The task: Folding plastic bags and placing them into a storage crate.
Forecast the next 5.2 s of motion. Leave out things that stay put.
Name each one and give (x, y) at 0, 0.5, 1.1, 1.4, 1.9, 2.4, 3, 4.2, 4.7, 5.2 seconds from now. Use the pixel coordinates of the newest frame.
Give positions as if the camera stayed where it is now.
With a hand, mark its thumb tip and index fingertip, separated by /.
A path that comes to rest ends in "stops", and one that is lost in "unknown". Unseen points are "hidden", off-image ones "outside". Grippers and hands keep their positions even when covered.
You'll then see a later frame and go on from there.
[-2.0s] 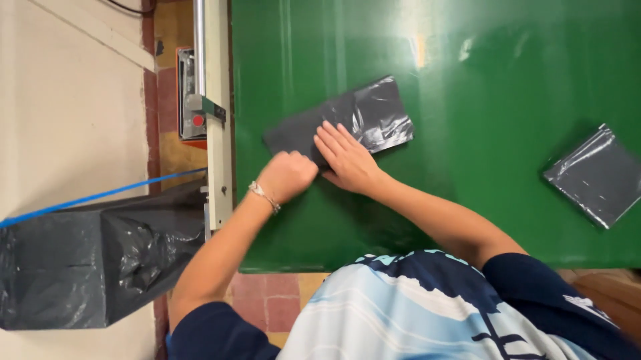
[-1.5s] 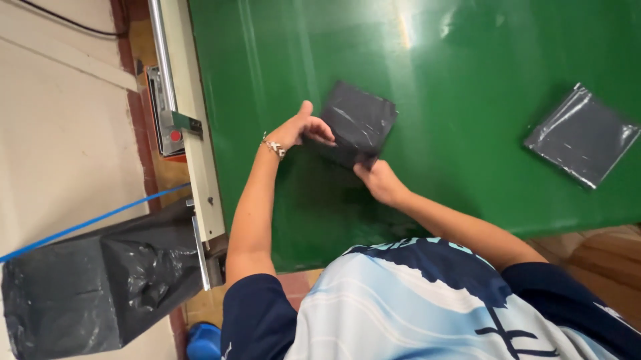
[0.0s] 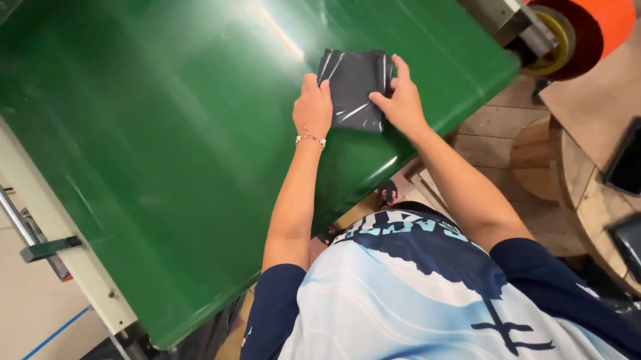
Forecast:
black plastic bag: (355, 90) (355, 94) (449, 165) (534, 239) outside outside outside hidden hidden hidden
left hand: (325, 83)/(317, 87) (339, 82)/(316, 80) (443, 154)/(440, 154) (539, 221)/(571, 184) (634, 244)/(621, 233) (620, 226)/(610, 221) (626, 229)/(616, 221) (375, 257)/(373, 261) unknown
right hand: (372, 95)/(393, 56) (371, 100)/(388, 58) (446, 166)/(463, 128) (549, 242)/(563, 236) outside outside outside (401, 244)/(398, 244) (361, 251)/(356, 254) (336, 220)/(332, 223)

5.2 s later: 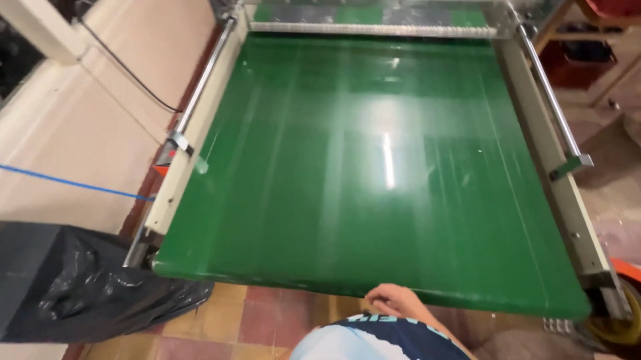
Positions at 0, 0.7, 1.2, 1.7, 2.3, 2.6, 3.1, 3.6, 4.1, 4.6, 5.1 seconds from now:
black plastic bag: (418, 17) (418, 17) (418, 17) (436, 181) (449, 158) (437, 164) (429, 168) (429, 163) (425, 180) (431, 186) (429, 197)
left hand: outside (389, 283)/(391, 286) (396, 299)/(411, 264) (403, 306)/(411, 274) (384, 263)/(393, 261) (383, 198)/(381, 195) (381, 149)/(375, 152) (417, 164)/(413, 162) (361, 165)/(393, 179) (417, 204)/(416, 183) (390, 225)/(389, 218)
right hand: (374, 302)/(368, 301) (462, 251)/(467, 239) (485, 252)/(514, 252) (489, 280)/(506, 284) (523, 255)/(509, 255) (523, 198)/(486, 208) (461, 149)/(469, 144) (449, 163)/(455, 155) (464, 209)/(462, 204) (414, 206)/(425, 183) (416, 221)/(424, 196)

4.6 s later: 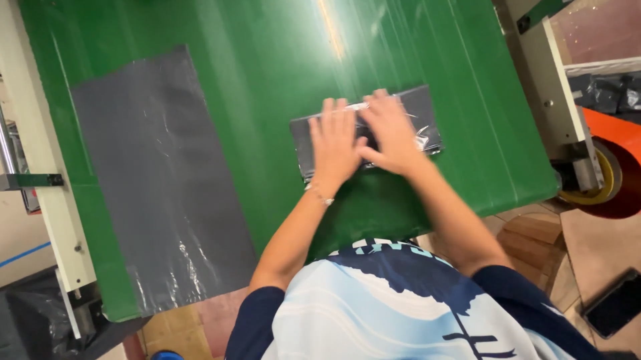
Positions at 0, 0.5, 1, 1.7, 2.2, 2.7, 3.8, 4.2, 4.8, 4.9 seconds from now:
black plastic bag: (366, 133) (369, 134) (394, 139) stops
black plastic bag: (162, 182) (162, 182) (162, 182) (162, 182) (163, 200) (146, 158) (178, 118) (172, 144) (163, 148) (162, 148)
left hand: (360, 139)/(350, 113) (337, 176)/(333, 168) (362, 114)/(366, 135) (328, 220)/(305, 191) (202, 304)/(174, 279) (78, 208)/(70, 205) (87, 100)/(123, 103) (67, 145)/(100, 139) (130, 189)/(123, 186) (125, 188)/(123, 190)
right hand: (355, 152)/(361, 111) (365, 155)/(366, 122) (406, 167)/(401, 160) (359, 212)/(355, 204) (250, 289)/(215, 278) (201, 176)/(202, 172) (180, 67)/(182, 53) (199, 140)/(183, 140) (210, 155)/(198, 155) (204, 160)/(190, 156)

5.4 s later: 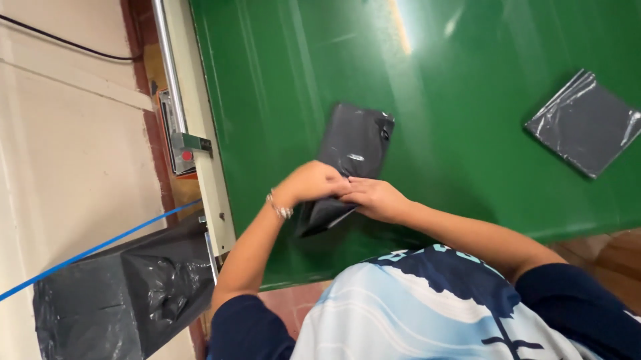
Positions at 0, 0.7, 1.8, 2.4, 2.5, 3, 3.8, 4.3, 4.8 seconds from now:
black plastic bag: (351, 160) (360, 142) (591, 124) outside outside outside outside outside hidden
left hand: (343, 180)/(339, 193) (344, 136)/(331, 134) (581, 100)/(562, 101) outside outside outside outside outside outside
right hand: (348, 207)/(343, 199) (374, 153)/(371, 155) outside outside outside outside outside outside outside

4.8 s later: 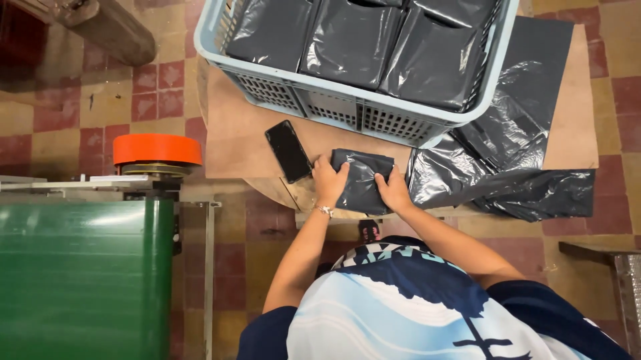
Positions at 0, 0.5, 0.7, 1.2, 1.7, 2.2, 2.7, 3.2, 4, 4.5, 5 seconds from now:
stack of folded black bags: (362, 181) (369, 179) (368, 176) (374, 181) (376, 162) outside outside hidden hidden hidden hidden
black plastic bag: hidden hidden hidden hidden hidden hidden hidden outside (40, 352) outside outside
left hand: (348, 166)/(329, 157) (344, 176)/(333, 170) (347, 170)/(330, 165) (361, 181)/(348, 173) (331, 163)/(313, 145) (310, 34)/(303, 22) (263, 232)/(267, 226) (237, 303)/(234, 298) outside (158, 349)/outside outside
right hand: (378, 173)/(385, 168) (375, 188)/(389, 176) (374, 188)/(389, 175) (367, 194)/(380, 176) (467, 187)/(402, 159) outside outside (156, 94)/(159, 81) (134, 268)/(134, 237) (90, 283)/(75, 260) (77, 305)/(97, 292)

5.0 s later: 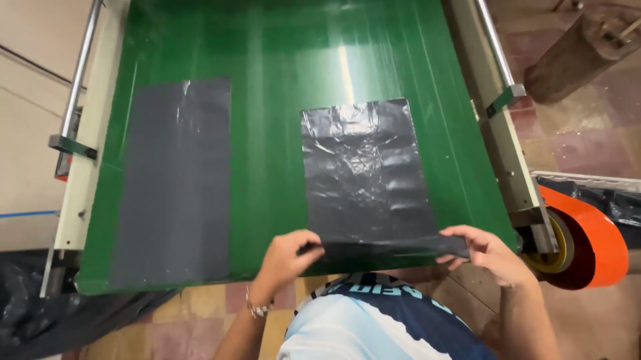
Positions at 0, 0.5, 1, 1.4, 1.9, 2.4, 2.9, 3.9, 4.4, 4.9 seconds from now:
black plastic bag: (367, 180) (366, 158) (363, 157) (362, 160) (363, 186) (361, 191) (365, 192) (385, 196) stops
left hand: (323, 249)/(321, 243) (317, 125)/(312, 126) (314, 124)/(305, 118) (298, 146)/(330, 149) (293, 179)/(299, 175) (356, 200)/(348, 169) (331, 226)/(328, 224) (339, 203)/(321, 193) (224, 283)/(195, 250) (202, 257)/(198, 245)
right hand: (467, 254)/(440, 231) (406, 124)/(412, 125) (389, 126)/(396, 111) (399, 142)/(396, 136) (409, 203)/(405, 204) (346, 197)/(358, 166) (340, 233)/(340, 203) (404, 224)/(408, 218) (231, 240)/(224, 225) (219, 247)/(191, 228)

